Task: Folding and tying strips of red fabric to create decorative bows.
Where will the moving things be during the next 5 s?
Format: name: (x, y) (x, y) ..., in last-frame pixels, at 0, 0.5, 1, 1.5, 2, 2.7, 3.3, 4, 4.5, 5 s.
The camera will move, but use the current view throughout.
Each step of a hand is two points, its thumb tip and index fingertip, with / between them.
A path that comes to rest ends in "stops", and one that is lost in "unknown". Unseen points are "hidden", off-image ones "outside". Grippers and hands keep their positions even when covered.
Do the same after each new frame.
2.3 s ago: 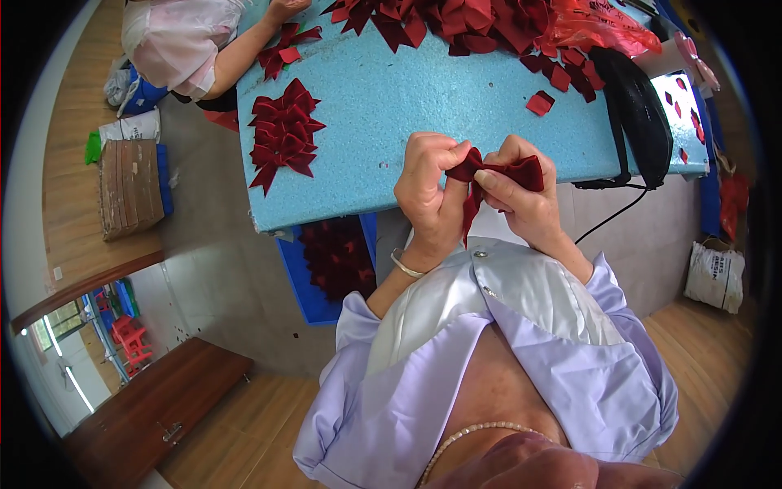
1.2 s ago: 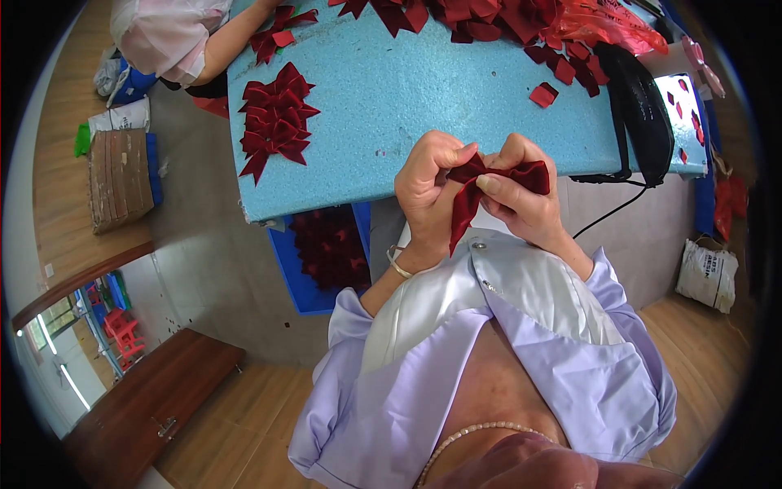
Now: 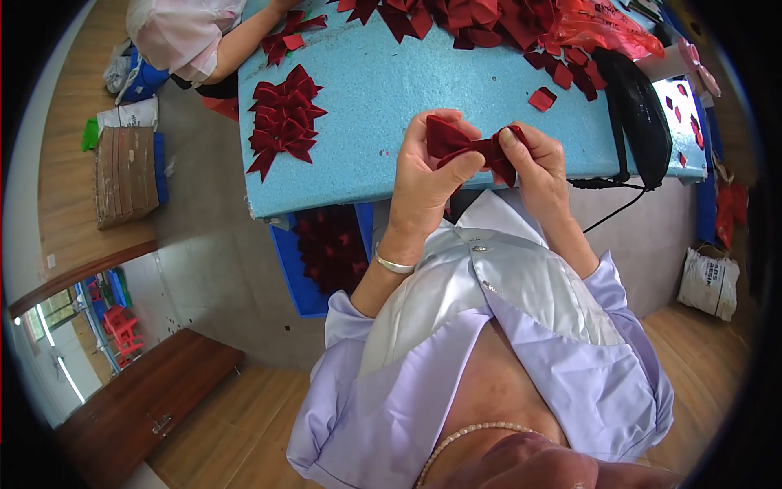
dark red velvet bow: (480, 148) (476, 154) (479, 149) (473, 141) (465, 138) (458, 143) (444, 146) (456, 135) stops
left hand: (477, 144)/(461, 124) (477, 165)/(465, 143) (474, 156)/(465, 140) (460, 139)/(443, 112) (439, 159)/(421, 137) (439, 171)/(436, 163) (436, 151)/(419, 131) (447, 131)/(444, 128) (445, 129)/(441, 126) (452, 133)/(451, 128)
right hand: (504, 130)/(494, 151) (526, 131)/(510, 138) (509, 161)/(503, 126) (503, 144)/(493, 125) (505, 139)/(497, 123) (480, 145)/(466, 132) (450, 135)/(448, 129) (464, 135)/(465, 125) stops

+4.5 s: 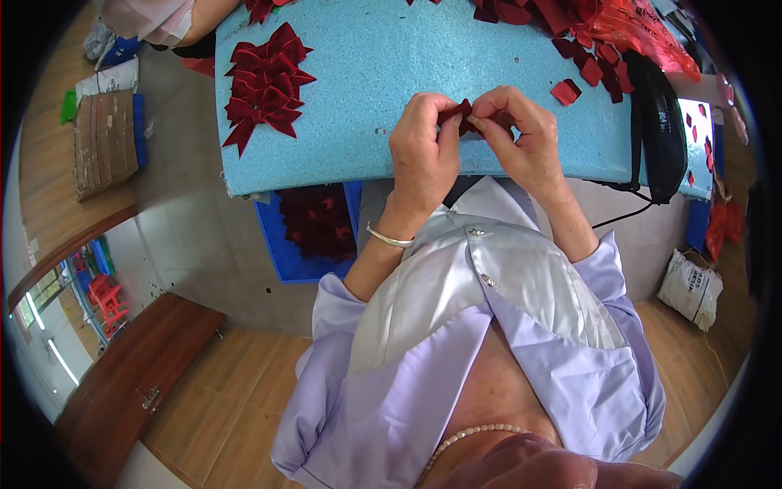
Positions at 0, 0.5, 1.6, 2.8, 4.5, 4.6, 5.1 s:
dark red velvet bow: (468, 117) (468, 119) (473, 124) (475, 123) (471, 132) (467, 132) (476, 134)
left hand: (455, 112)/(450, 108) (462, 118)/(462, 112) (460, 110)/(457, 104) (466, 124)/(467, 116) (467, 154)/(464, 128) (469, 159)/(465, 133) (472, 170)/(476, 144)
right hand: (484, 121)/(485, 113) (480, 122)/(485, 113) (488, 123)/(488, 112) (484, 130)/(494, 118) (473, 115)/(459, 76) (472, 153)/(452, 119) (519, 138)/(518, 121)

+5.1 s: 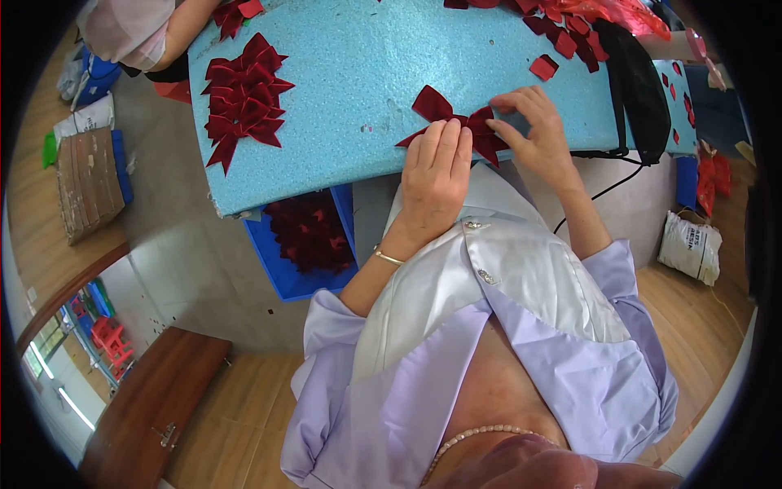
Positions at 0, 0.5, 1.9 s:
left hand: (463, 158)/(463, 132) (428, 149)/(424, 130) (453, 103)/(474, 112)
right hand: (504, 121)/(501, 104) (500, 103)/(500, 105) (502, 122)/(497, 82)

